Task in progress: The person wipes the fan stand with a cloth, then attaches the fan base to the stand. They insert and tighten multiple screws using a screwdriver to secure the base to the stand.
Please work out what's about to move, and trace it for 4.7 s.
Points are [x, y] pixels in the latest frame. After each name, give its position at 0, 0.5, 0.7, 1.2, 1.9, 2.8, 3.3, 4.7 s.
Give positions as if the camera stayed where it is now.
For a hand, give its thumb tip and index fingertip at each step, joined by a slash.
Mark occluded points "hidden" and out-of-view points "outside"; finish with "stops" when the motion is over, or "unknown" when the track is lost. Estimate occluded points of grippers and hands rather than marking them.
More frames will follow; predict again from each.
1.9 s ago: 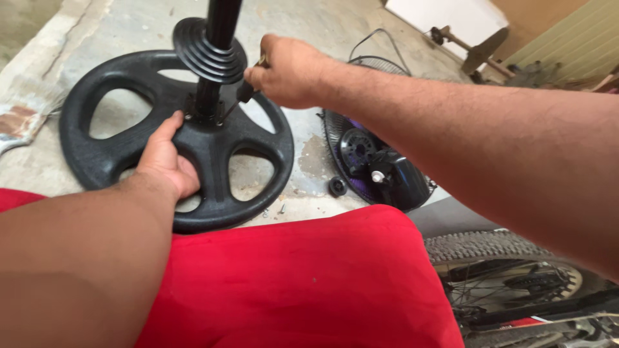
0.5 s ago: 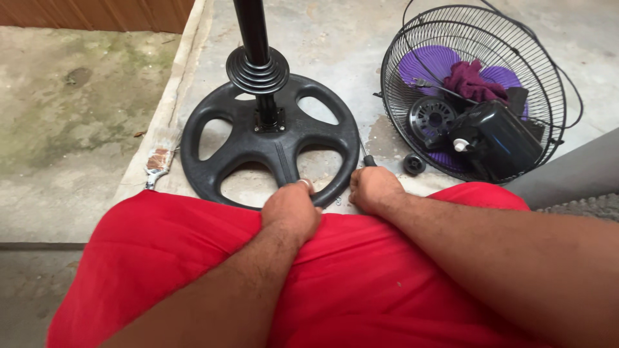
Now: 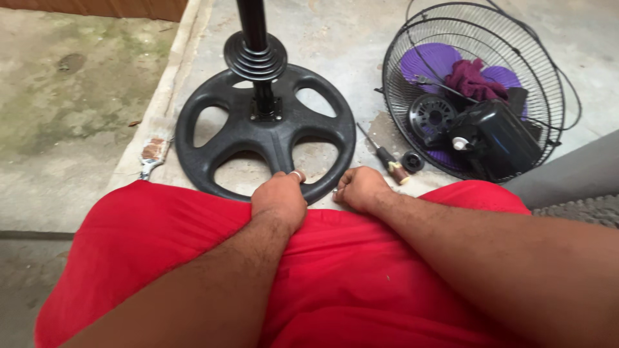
black fan stand with round base: [265, 112] [265, 112] [265, 112] [269, 121] [288, 56] [312, 115] [316, 112] [305, 99]
left hand: [293, 201]/[299, 177] [305, 162]/[308, 180] [301, 136]/[311, 159] [234, 31]/[195, 25] outside [194, 186]/[221, 205] [269, 30]/[277, 37] [297, 73]/[306, 73]
right hand: [338, 195]/[344, 195] [326, 189]/[328, 192] [342, 157]/[342, 170] [331, 164]/[351, 179] [375, 97]/[389, 109] [423, 143]/[434, 144] [464, 165]/[470, 155] outside

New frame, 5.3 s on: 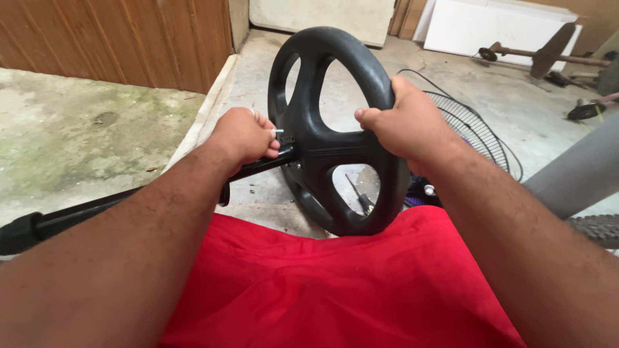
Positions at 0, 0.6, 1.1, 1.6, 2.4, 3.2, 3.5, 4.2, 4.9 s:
black fan stand with round base: [293, 152] [299, 158] [304, 161] [297, 167] [302, 164] [294, 171] [295, 172] stops
small silver screw: [279, 130] [292, 145] hidden hidden [298, 153] [291, 159] [293, 161] [294, 163] hidden
left hand: [274, 131]/[277, 134] [285, 147]/[287, 152] [297, 151]/[291, 156] [290, 134]/[297, 140] [288, 155]/[286, 157] [290, 162]/[285, 163] [292, 164]/[288, 164] stops
right hand: [355, 113]/[371, 105] [367, 132]/[379, 121] [372, 143]/[384, 127] [290, 150]/[301, 136] [392, 65]/[395, 71] [314, 150]/[305, 152] [312, 153]/[304, 153] [316, 160]/[307, 156] [318, 163]/[310, 165]

